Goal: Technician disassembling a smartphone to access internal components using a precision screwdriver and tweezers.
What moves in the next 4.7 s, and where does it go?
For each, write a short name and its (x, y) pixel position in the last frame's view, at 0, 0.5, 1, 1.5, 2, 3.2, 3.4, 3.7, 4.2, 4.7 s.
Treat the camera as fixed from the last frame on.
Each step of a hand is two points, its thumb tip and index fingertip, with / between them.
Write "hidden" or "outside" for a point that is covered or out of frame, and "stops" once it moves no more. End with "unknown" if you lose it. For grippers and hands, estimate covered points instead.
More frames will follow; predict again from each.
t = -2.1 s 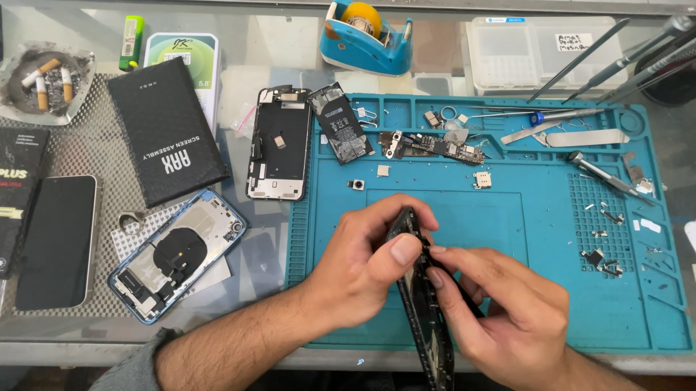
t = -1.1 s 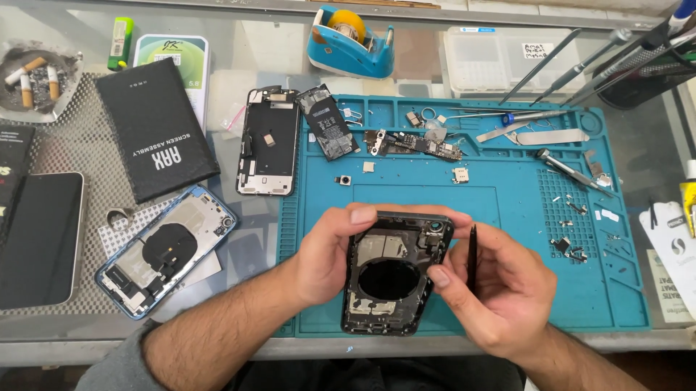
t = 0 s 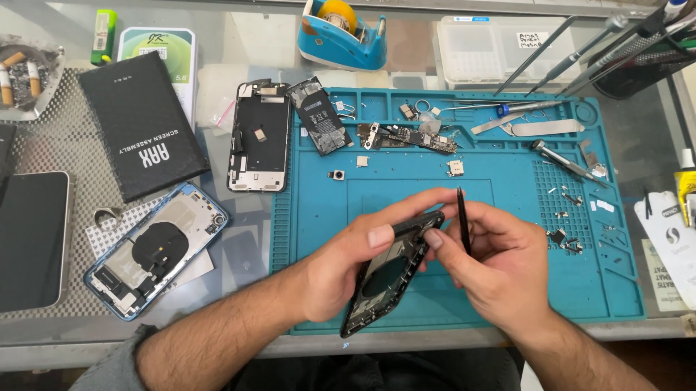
black phone housing: (389, 274) (388, 273) (388, 271) (387, 251) (381, 242) (370, 234) stops
black tweezers: (464, 225) (465, 226) (465, 225) (482, 218) (529, 196) (466, 192) (464, 194) (463, 195) (462, 200) (467, 195)
left hand: (388, 227)/(453, 192) (385, 221)/(453, 194) (387, 224)/(450, 193) (374, 205)/(440, 197) (364, 178)/(430, 203) (360, 160)/(416, 195) (361, 159)/(416, 195) (361, 160)/(414, 195) (362, 161)/(416, 197) (366, 164)/(419, 205)
right hand: (432, 236)/(438, 215) (431, 236)/(439, 217) (429, 237)/(437, 218) (464, 224)/(453, 204) (522, 193)/(524, 168) (450, 194)/(425, 186) (447, 197)/(424, 186) (446, 198)/(425, 186) (446, 204)/(424, 189) (448, 198)/(428, 188)

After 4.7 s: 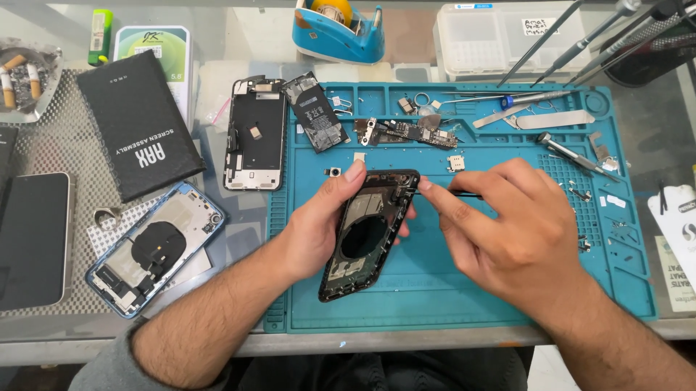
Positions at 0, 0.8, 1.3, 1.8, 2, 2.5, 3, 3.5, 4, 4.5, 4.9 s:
black phone housing: (368, 235) (379, 259) (378, 270) (374, 272) (373, 271) (378, 253) (385, 257) (391, 269) (391, 269) (386, 272) (385, 271)
black tweezers: (464, 193) (484, 225) (482, 230) (481, 228) (480, 229) (477, 215) (486, 214) (482, 211) (483, 209) (478, 204) (475, 204)
left hand: (359, 162)/(415, 203) (348, 194)/(404, 198) (350, 189)/(402, 208) (349, 185)/(402, 210) (348, 185)/(403, 212) (348, 194)/(400, 197) (376, 212)/(408, 207) (394, 236)/(407, 215) (399, 234)/(409, 214) (405, 232)/(409, 220) (406, 223)/(409, 220)
right hand: (446, 196)/(423, 186) (439, 221)/(428, 193) (439, 233)/(426, 207) (437, 234)/(427, 208) (436, 234)/(424, 209) (436, 214)/(427, 192) (436, 207)/(427, 186) (434, 207)/(425, 187) (435, 207)/(426, 186) (425, 214)/(416, 196) (425, 213)/(414, 194)

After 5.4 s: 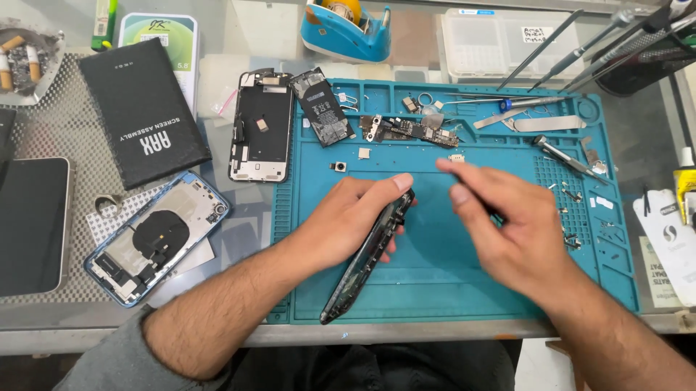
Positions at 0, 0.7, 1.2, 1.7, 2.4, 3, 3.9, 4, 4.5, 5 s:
black tweezers: (482, 202) (443, 236) (442, 234) (446, 228) stops
left hand: (408, 176)/(416, 215) (419, 188)/(412, 221) (417, 180)/(425, 184) stops
right hand: (457, 193)/(441, 165) (423, 225)/(416, 222) (429, 219)/(417, 219) (431, 221)/(411, 219) stops

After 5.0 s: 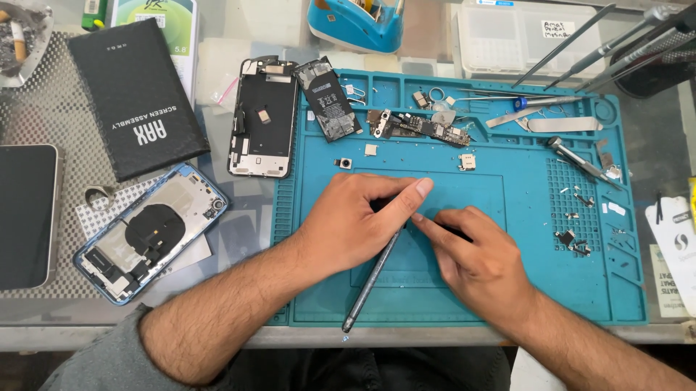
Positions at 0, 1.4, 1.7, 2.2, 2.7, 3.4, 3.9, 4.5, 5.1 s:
black phone housing: (378, 264) (379, 255) (391, 247) (409, 256) (433, 268) stops
black tweezers: (455, 231) (458, 232) (482, 223) (455, 261) (459, 268) (457, 267) (457, 272) stops
left hand: (426, 185)/(434, 184) (428, 199)/(416, 212) (397, 179)/(423, 173) (405, 198)/(438, 157) (437, 252)/(450, 177) (436, 257)/(452, 178) (438, 255)/(454, 179) stops
right hand: (436, 221)/(415, 220) (440, 222)/(435, 210) (461, 207)/(452, 199) (438, 244)/(437, 222) (439, 244)/(438, 222) stops

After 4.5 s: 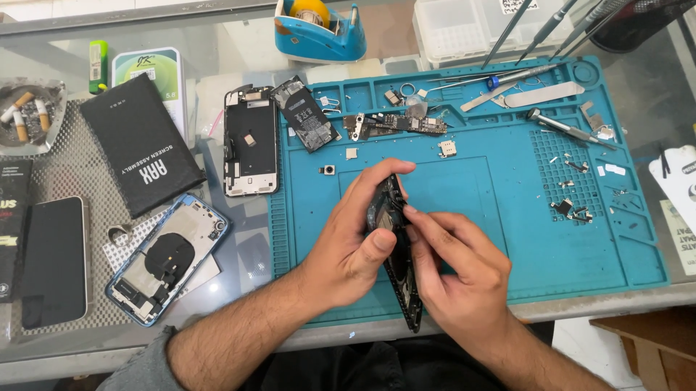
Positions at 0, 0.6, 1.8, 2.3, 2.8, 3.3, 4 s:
black tweezers: (437, 255) (439, 256) (443, 256) (437, 254) (435, 254) (436, 255) (489, 238)
left hand: (382, 236)/(411, 167) (385, 237)/(412, 168) (377, 203)/(408, 160) (376, 218)/(407, 166) (375, 218)/(408, 163) (374, 217)/(409, 167) (391, 228)/(418, 167)
right hand: (417, 229)/(410, 208) (419, 228)/(410, 210) (416, 229)/(413, 210) (412, 227)/(409, 208) (411, 227)/(408, 206) (417, 228)/(410, 209) (423, 228)/(437, 193)

